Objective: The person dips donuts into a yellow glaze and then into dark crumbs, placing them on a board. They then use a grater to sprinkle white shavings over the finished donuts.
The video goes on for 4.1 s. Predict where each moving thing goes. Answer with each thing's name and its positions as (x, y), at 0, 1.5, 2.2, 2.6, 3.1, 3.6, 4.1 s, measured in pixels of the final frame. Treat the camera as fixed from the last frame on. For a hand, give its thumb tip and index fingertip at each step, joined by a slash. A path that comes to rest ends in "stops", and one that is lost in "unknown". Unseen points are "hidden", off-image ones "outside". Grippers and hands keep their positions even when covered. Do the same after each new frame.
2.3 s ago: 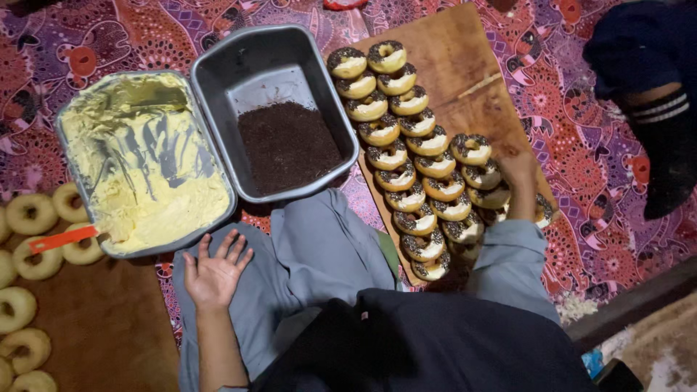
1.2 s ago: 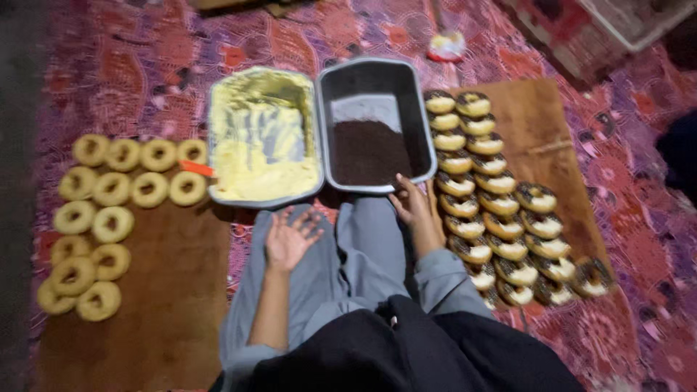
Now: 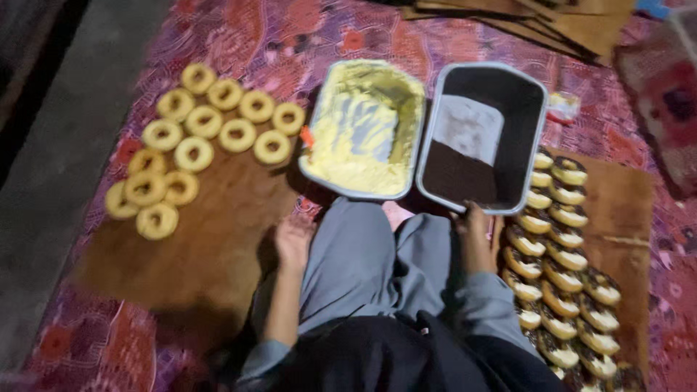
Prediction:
gray tub of dark crumbs: (482, 138) (469, 165) stops
golden donut: (145, 188) (332, 226) (320, 221) (328, 218) (403, 204) (397, 232) (452, 204)
pale donut: (157, 220) (317, 237) (318, 236) (325, 230) (370, 230) (369, 229) (370, 244)
left hand: (279, 219)/(292, 217) (303, 221)/(312, 216) (299, 218)/(320, 212) (308, 217)/(327, 207) (351, 216)/(373, 210) (356, 215)/(377, 209) (353, 232)/(378, 227)
right hand: (465, 196)/(462, 195) (342, 240)/(348, 221) (337, 226)/(330, 213) (346, 234)/(339, 215) (390, 235)/(396, 212) (410, 259)/(405, 228) (449, 209)/(451, 198)

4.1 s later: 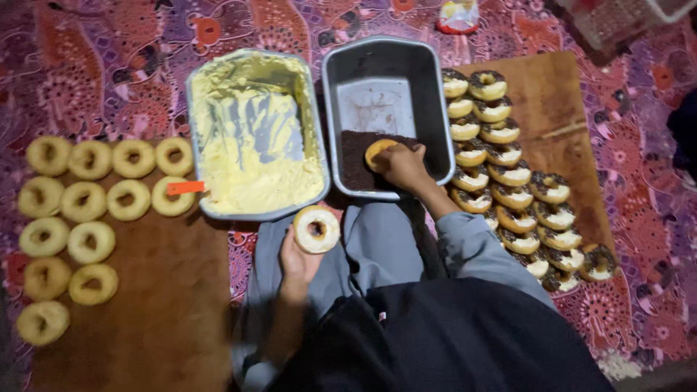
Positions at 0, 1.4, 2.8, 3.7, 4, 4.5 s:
golden donut: (382, 156) (514, 170) stops
pale donut: (316, 229) (374, 155) (511, 146) stops
golden donut: (93, 284) (93, 284) (93, 284) (61, 218) (98, 210) (285, 241)
pale donut: (92, 242) (92, 242) (92, 242) (92, 242) (92, 242) (285, 247)
left hand: (290, 225)/(316, 209) (301, 212)/(314, 206) (280, 207)/(296, 196) (78, 222)/(57, 240) (124, 208)/(109, 211) (280, 246)/(275, 237)
right hand: (383, 161)/(381, 149) (386, 149)/(379, 146) (545, 164)/(547, 160) (373, 214)/(367, 207) (329, 224)/(325, 210) (326, 234)/(321, 229)

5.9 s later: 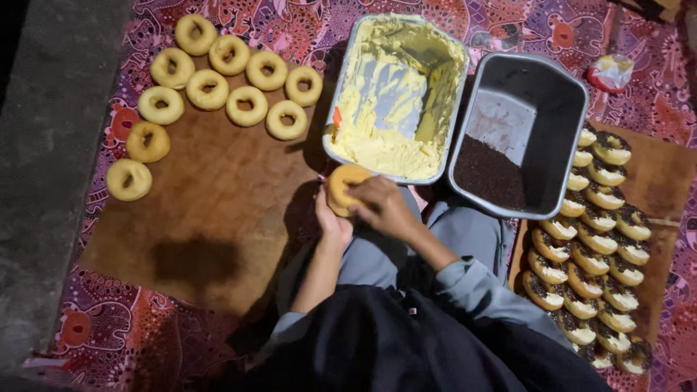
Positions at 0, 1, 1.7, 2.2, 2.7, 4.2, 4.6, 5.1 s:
golden donut: (351, 185) (440, 205) (487, 168) (635, 214) (653, 204) hidden hidden (648, 205)
pale donut: (339, 203) (399, 219) (386, 214) (376, 201) (375, 204) (658, 212) (654, 181) (654, 181)
left hand: (321, 191)/(334, 181) (385, 191)/(408, 189) (361, 197)/(384, 195) (351, 187)/(377, 188) (355, 187)/(380, 187) (365, 180)/(384, 182) (363, 176)/(384, 176) (296, 174)/(309, 170)
right hand: (361, 193)/(361, 178) (426, 216)/(432, 192) (474, 174)/(476, 164) (646, 233)/(640, 221) (659, 214)/(665, 210) (671, 227)/(673, 221) (654, 195)/(661, 193) (454, 220)/(452, 212)

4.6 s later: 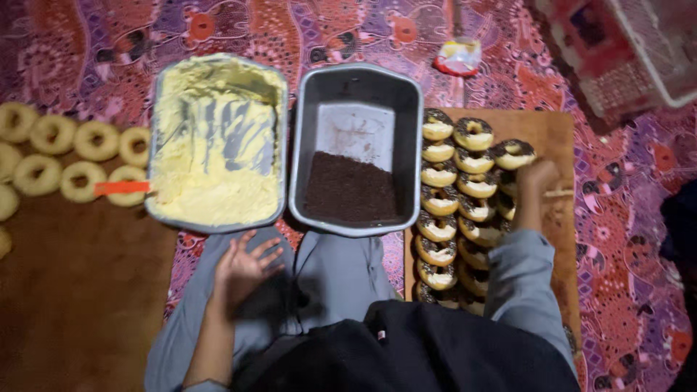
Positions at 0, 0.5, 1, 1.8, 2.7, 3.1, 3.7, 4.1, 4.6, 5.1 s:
golden-brown donut: outside outside outside (264, 237) (228, 208) (221, 262) (274, 278) (260, 279) (354, 173) (390, 186)
pale donut: outside outside outside (131, 307) (134, 293) (127, 336) outside (150, 391) (213, 304) (240, 278)
left hand: (232, 239)/(255, 231) (169, 256)/(182, 247) outside (226, 265)/(216, 255) (184, 250)/(198, 236) (189, 255)/(217, 240) (219, 292)/(243, 262) (216, 283)/(247, 263) (235, 266)/(260, 251) (249, 273)/(263, 262)
right hand: (532, 158)/(539, 154) (339, 251)/(335, 244) (332, 253)/(327, 246) (250, 250)/(253, 232) (217, 230)/(206, 216) (232, 287)/(209, 271) (265, 309)/(270, 282) (253, 318)/(247, 302) (338, 199)/(341, 178) (411, 181)/(403, 170)

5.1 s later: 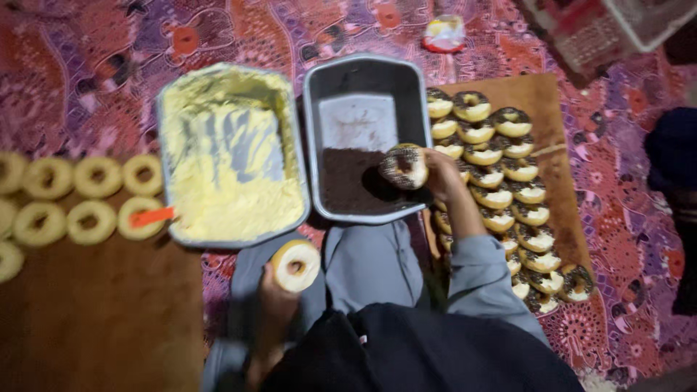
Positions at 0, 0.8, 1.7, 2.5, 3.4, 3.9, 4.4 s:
golden-brown donut: (404, 167) (513, 108) (498, 106) stops
pale donut: (295, 266) (296, 263) (370, 190) (586, 291) hidden hidden hidden
pale donut: (141, 218) (141, 218) (141, 218) (141, 218) (145, 197) (162, 166) (260, 307)
golden donut: (144, 174) (144, 174) (144, 174) (144, 174) (144, 174) (132, 163) (282, 282)
left hand: (282, 268)/(291, 257) (261, 258)/(285, 251) (271, 265)/(284, 253) (260, 255)/(275, 245) (147, 196)/(129, 218) (167, 167)/(136, 174) (261, 295)/(240, 280)
right hand: (425, 159)/(415, 149) (515, 117)/(523, 110) (375, 183)/(371, 174) (611, 295)/(614, 290) (495, 229)/(499, 211) (434, 218)/(435, 210) (288, 258)/(284, 251)

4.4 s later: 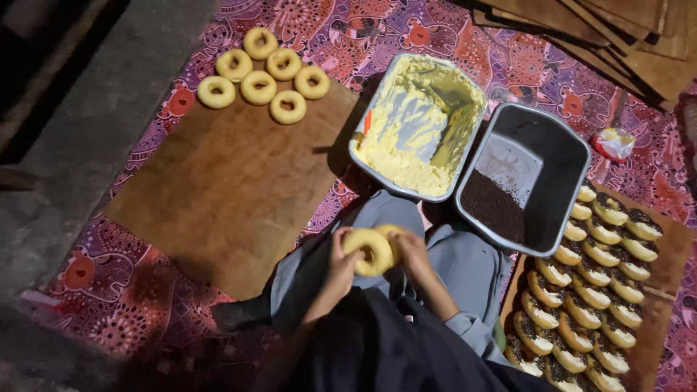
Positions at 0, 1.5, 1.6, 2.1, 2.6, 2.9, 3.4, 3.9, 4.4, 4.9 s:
pale donut: (367, 252) (383, 212) (389, 208) (359, 201) (384, 216) (379, 212) (380, 225) (379, 217) (398, 218) (478, 200)
golden donut: (392, 244) (407, 203) (430, 187) (408, 165) (426, 201) (477, 185) (490, 214) (639, 386) (628, 377) (629, 365)
left hand: (359, 247)/(347, 226) (368, 196)/(389, 189) (368, 198)/(389, 191) (331, 196)/(351, 185) (361, 207)/(379, 201) (354, 209)/(374, 201) (352, 217)/(371, 213) (350, 208)/(366, 203) (372, 209)/(387, 206) (394, 212)/(399, 208)
right hand: (394, 232)/(387, 226) (411, 211)/(417, 191) (411, 210)/(419, 189) (400, 175)/(400, 160) (404, 222)/(412, 197) (468, 202)/(468, 187) (502, 224)/(497, 211) outside (626, 379)/(633, 376) (485, 207)/(479, 205)

